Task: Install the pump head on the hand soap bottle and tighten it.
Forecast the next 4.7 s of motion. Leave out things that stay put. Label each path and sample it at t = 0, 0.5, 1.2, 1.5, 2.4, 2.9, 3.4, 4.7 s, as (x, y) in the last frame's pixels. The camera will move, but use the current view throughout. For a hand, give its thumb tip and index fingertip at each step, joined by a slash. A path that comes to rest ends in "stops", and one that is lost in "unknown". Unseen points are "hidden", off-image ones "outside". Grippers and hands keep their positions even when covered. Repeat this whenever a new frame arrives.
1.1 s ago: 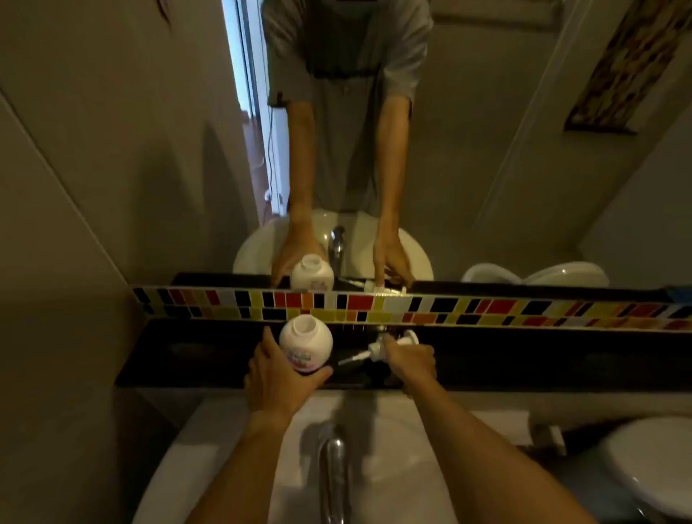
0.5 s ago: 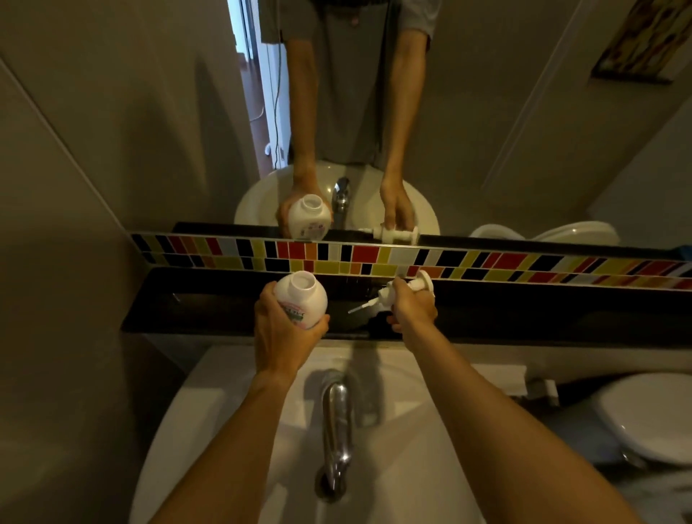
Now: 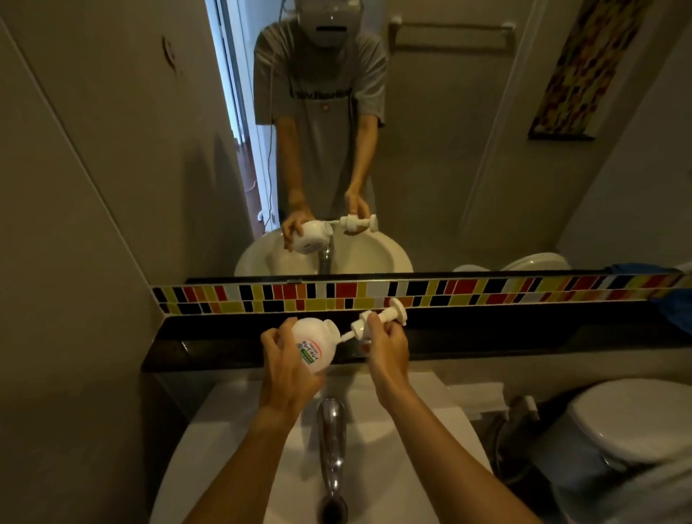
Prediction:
white hand soap bottle: (314, 344) (329, 348) (336, 333) (332, 330) (325, 323) (329, 325) (334, 333) (331, 331)
white pump head: (373, 321) (408, 308) (371, 303) (370, 304) (355, 292) (361, 296) (369, 308) (358, 297)
left hand: (330, 370)/(299, 322) (341, 380)/(313, 324) (353, 362)/(327, 301) (356, 357)/(328, 301) (350, 354)/(314, 293) (353, 353)/(316, 293) (357, 366)/(326, 303) (353, 356)/(311, 301)
right hand: (372, 316)/(370, 315) (408, 309)/(411, 303) (369, 312)/(367, 306) (352, 312)/(366, 308) (348, 307)/(349, 295) (347, 301)/(351, 300) (350, 307)/(348, 313) (348, 305)/(344, 302)

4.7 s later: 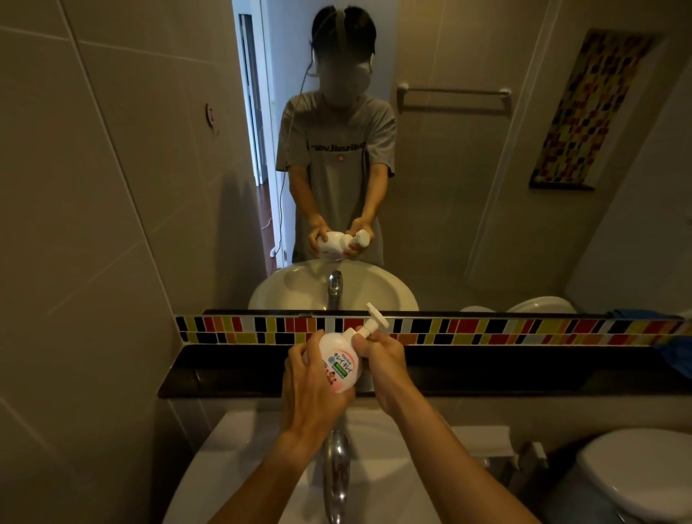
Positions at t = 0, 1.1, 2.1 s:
white hand soap bottle: (338, 361) (327, 345) (327, 360)
white pump head: (364, 331) (352, 321) (344, 322)
left hand: (358, 386)/(321, 333) (340, 372)/(310, 323) (355, 382)/(309, 341)
right hand: (355, 338)/(351, 334) (358, 296)/(359, 316) (360, 313)/(339, 300)

